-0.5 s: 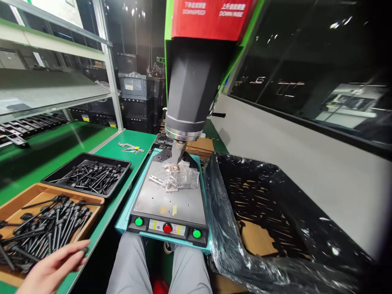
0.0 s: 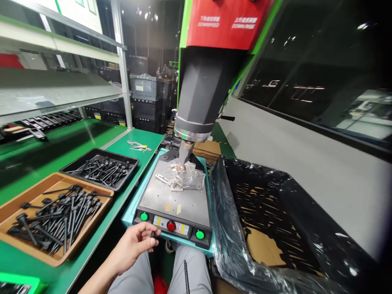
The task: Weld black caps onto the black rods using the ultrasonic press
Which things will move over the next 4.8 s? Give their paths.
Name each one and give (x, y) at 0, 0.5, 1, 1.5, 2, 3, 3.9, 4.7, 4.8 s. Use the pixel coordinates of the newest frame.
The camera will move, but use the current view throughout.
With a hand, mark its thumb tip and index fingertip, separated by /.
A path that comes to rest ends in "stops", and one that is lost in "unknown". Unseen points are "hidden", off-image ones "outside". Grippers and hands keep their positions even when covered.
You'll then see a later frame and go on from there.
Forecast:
black rod: hidden (163, 255) (163, 243) (168, 242) (198, 226) (186, 171) (184, 169) (180, 175) (180, 175)
small black cap: (153, 235) (152, 249) (156, 239) (164, 237) (194, 206) hidden hidden hidden hidden
left hand: (158, 239)/(159, 230) (153, 259)/(155, 245) (158, 245)/(160, 236) (166, 243)/(167, 233) (163, 186)/(157, 184) (171, 183)/(169, 181) (171, 184)/(168, 181) stops

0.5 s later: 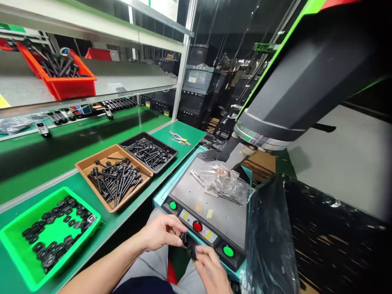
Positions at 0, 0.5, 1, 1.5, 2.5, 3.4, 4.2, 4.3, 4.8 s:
black rod: (192, 249) (195, 238) (200, 241) (235, 241) (231, 176) (228, 174) (222, 178) stops
small black cap: (184, 238) (190, 231) (197, 233) (233, 218) hidden hidden hidden hidden hidden
left hand: (185, 249)/(187, 236) (191, 239)/(193, 231) (198, 240)/(199, 231) (199, 183)/(193, 178) (211, 184)/(207, 180) (210, 184)/(206, 180) (207, 184)/(204, 180) (206, 184)/(203, 181) (193, 187)/(188, 182)
right hand: (196, 256)/(191, 258) (198, 245)/(191, 247) (202, 244)/(197, 251) (233, 216)/(227, 215) (226, 175)/(228, 171) (227, 172)/(227, 171) (226, 179)/(229, 174) (226, 186)/(226, 181) (236, 232)/(235, 229)

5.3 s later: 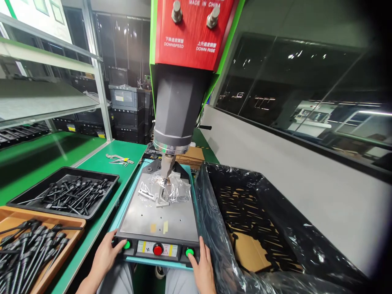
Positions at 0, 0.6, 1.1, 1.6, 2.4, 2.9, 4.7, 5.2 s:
black rod: (164, 189) (164, 189) (164, 189) (164, 189) (166, 189) (165, 228) hidden hidden
left hand: (125, 238)/(121, 230) (124, 244)/(120, 234) (138, 214)/(134, 209) (154, 199)/(151, 197) (152, 189)/(149, 188) (148, 224)/(144, 212) unknown
right hand: (193, 252)/(200, 237) (194, 254)/(201, 238) (196, 234)/(194, 228) (173, 201)/(173, 194) (167, 183)/(167, 182) (158, 234)/(164, 226) unknown

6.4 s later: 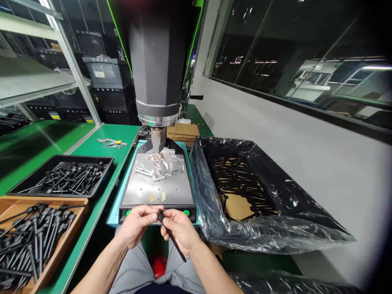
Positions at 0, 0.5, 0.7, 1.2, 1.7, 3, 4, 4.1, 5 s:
black rod: (171, 237) (166, 223) (171, 222) (164, 188) (160, 160) (158, 166) stops
small black cap: (160, 215) (161, 212) (164, 202) hidden hidden hidden hidden hidden hidden
left hand: (158, 216)/(157, 213) (159, 213)/(159, 213) (152, 197)/(152, 193) (147, 175)/(145, 175) (147, 174)/(144, 174) (127, 194)/(123, 192) (130, 213)/(124, 205) (129, 212)/(124, 205) (148, 176)/(145, 175)
right hand: (162, 218)/(161, 217) (161, 215)/(159, 213) (165, 201)/(163, 197) (164, 174)/(165, 171) (158, 159)/(158, 155) (190, 207)/(193, 201) (190, 214)/(196, 201) (190, 214)/(196, 201) (162, 178)/(163, 174)

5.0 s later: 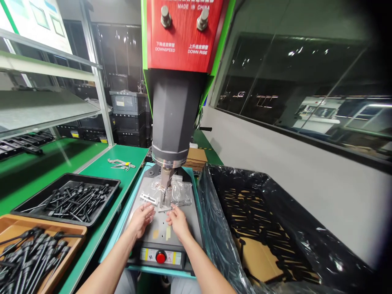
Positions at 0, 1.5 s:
black rod: (165, 195) (161, 242)
left hand: (154, 206)/(151, 204) (157, 255)/(158, 239)
right hand: (169, 210)/(169, 204) (154, 247)/(161, 237)

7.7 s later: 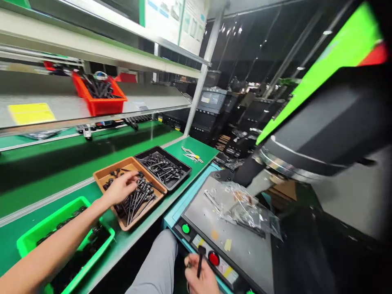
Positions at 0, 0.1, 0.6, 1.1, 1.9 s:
black rod: hidden (199, 254) (215, 275) (217, 269) (219, 266)
small black cap: hidden hidden (208, 284) (208, 263) (216, 258)
left hand: (133, 186)/(134, 177) (161, 215)/(168, 209) outside/(215, 286) (210, 263)/(207, 262) (215, 260)/(218, 254)

